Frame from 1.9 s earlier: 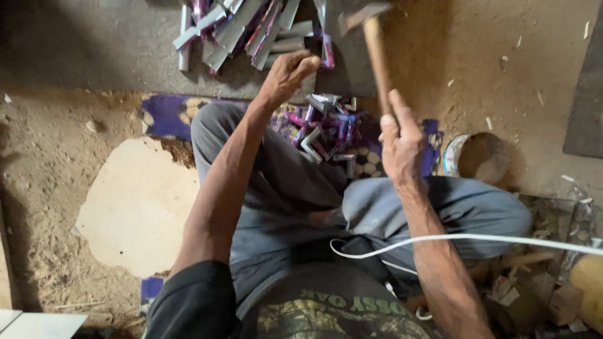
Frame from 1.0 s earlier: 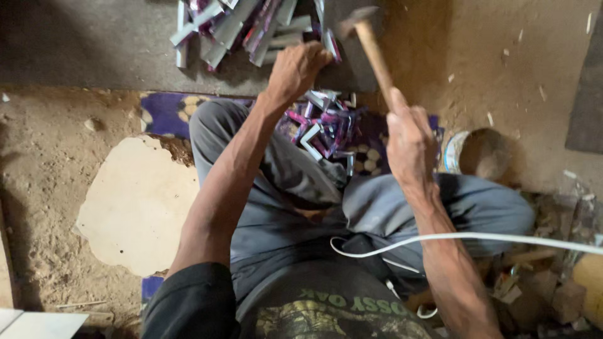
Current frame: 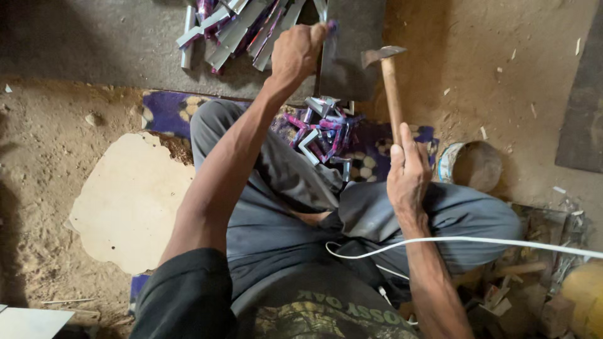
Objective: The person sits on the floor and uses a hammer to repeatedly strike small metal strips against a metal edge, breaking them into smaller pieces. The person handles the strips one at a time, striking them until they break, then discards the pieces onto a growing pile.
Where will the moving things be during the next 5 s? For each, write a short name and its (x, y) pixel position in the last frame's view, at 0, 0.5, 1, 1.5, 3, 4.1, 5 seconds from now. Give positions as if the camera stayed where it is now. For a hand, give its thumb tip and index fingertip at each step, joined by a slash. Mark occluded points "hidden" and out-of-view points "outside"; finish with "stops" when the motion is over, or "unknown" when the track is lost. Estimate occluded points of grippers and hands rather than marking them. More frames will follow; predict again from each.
wooden-handled hammer: (393, 102) (383, 88) (378, 67) (381, 88) (368, 96) (365, 88) (345, 95)
purple and silver metal strip: (331, 33) (337, 46) (337, 49) (314, 86) hidden hidden hidden
purple and silver metal strip: hidden hidden hidden hidden (329, 66) (325, 60) (303, 55)
left hand: (326, 27)/(309, 52) (334, 36)/(312, 52) (326, 39)/(307, 60) (315, 80)/(296, 92) (324, 76)/(317, 78) (319, 68)/(317, 86) (286, 78)/(285, 72)
right hand: (397, 149)/(406, 126) (387, 138)/(394, 115) (384, 118)/(391, 94) (389, 130)/(395, 107) (376, 139)/(384, 117) (372, 131)/(378, 110) (346, 127)/(347, 111)

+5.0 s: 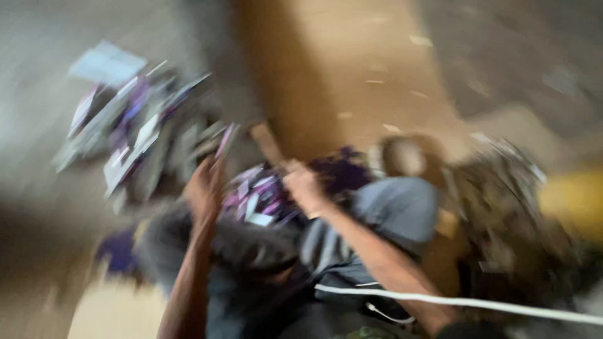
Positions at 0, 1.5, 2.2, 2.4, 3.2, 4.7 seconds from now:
wooden-handled hammer: (273, 155) (278, 150) (293, 144) (302, 130) (304, 146) (280, 139)
purple and silver metal strip: (225, 143) (279, 167) (251, 140) (257, 137) (250, 145) (253, 142)
left hand: (220, 166)/(218, 162) (277, 171)/(284, 169) (246, 141)/(252, 157) (250, 145)/(257, 156) (242, 152)/(246, 149) (252, 146)/(247, 150)
right hand: (288, 179)/(282, 166) (302, 171)/(298, 150) (324, 172)/(314, 147) (328, 162)/(323, 138) (328, 176)/(321, 153) (309, 171)/(302, 149)

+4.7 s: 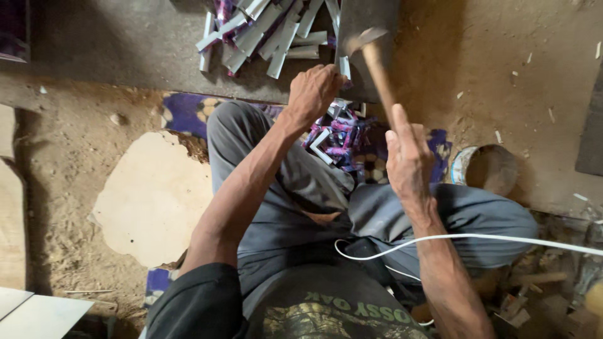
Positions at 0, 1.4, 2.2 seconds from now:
wooden-handled hammer: (383, 85) (404, 110) (382, 77)
left hand: (342, 77)/(333, 79) (332, 59)/(326, 78) (334, 64)/(326, 87)
right hand: (390, 135)/(400, 108) (398, 153)/(411, 131) (390, 127)/(399, 102)

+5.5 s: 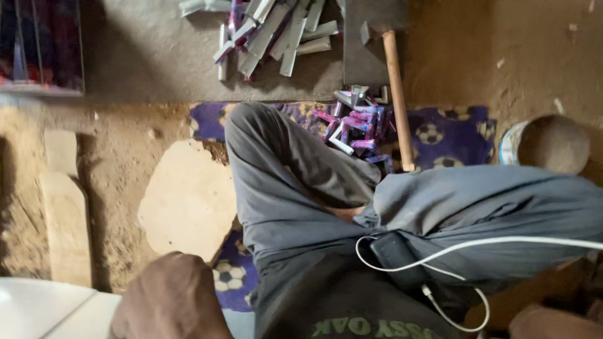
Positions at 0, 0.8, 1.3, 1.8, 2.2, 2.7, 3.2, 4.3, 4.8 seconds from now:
wooden-handled hammer: (398, 94) (398, 94) (398, 94) (398, 94) (398, 94) (402, 62) (406, 65) (395, 72) (406, 69)
purple and silver metal strip: hidden hidden hidden hidden (284, 51) (280, 56) (339, 65) (359, 65) (358, 67)
left hand: outside/(251, 330) outside outside (297, 28)/(292, 32) (296, 68)/(285, 66) (276, 67)/(273, 70) (322, 79)/(325, 76) (350, 82)/(349, 74) (351, 83)/(352, 95)

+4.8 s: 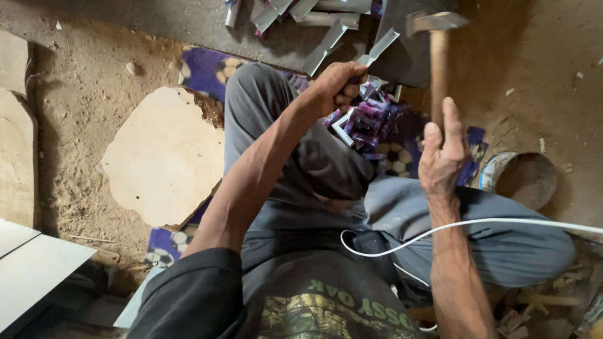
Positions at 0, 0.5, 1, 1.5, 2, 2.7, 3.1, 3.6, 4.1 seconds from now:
wooden-handled hammer: (439, 80) (425, 86) (416, 95) (412, 94) (412, 94) (412, 94) (431, 82) (429, 78) (430, 87)
purple and silver metal strip: (374, 53) (374, 53) (363, 45) (375, 148) (381, 157) (390, 102) (382, 44) (380, 45) (380, 49)
left hand: (362, 68)/(359, 81) (364, 68)/(359, 82) (350, 62)/(354, 67) (367, 151)/(364, 137) (364, 159)/(373, 141) (386, 110)/(388, 118) (372, 46)/(369, 64) (373, 45)/(366, 68) (372, 58)/(372, 58)
right hand: (432, 126)/(448, 102) (419, 128)/(433, 104) (412, 123)/(423, 99) (370, 158)/(375, 145) (371, 175)/(365, 147) (415, 113)/(430, 92) (420, 119)/(440, 91) (432, 128)/(446, 95) (431, 135)/(448, 106)

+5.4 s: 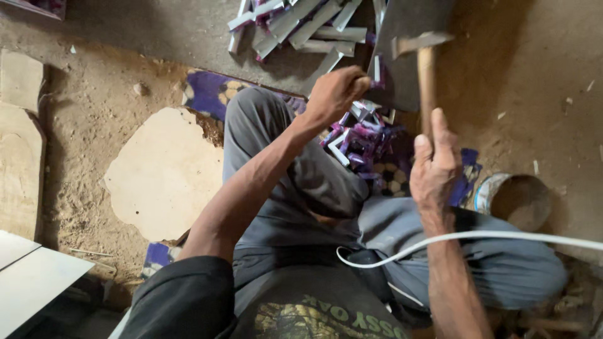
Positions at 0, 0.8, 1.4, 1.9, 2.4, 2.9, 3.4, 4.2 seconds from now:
wooden-handled hammer: (428, 92) (427, 107) (427, 121) (429, 108) (419, 90) (409, 110) stops
purple and silver metal strip: (378, 75) (377, 73) (377, 48) (378, 63) (380, 66) (396, 96) (389, 139) hidden
purple and silver metal strip: (329, 63) (329, 63) (329, 63) (329, 63) (329, 63) (329, 63) (329, 63) (334, 51)
left hand: (367, 81)/(363, 82) (371, 78)/(359, 82) (365, 50)/(358, 79) (368, 56)/(352, 78) (365, 59)/(348, 82) (368, 92)/(357, 115) (372, 137)/(366, 146) (329, 68)/(323, 65)
right hand: (421, 140)/(437, 112) (422, 152)/(437, 126) (422, 157)/(437, 132) (422, 150)/(437, 129) (418, 131)/(429, 105) (424, 120)/(426, 106) (390, 153)/(390, 159) (403, 146)/(416, 128)

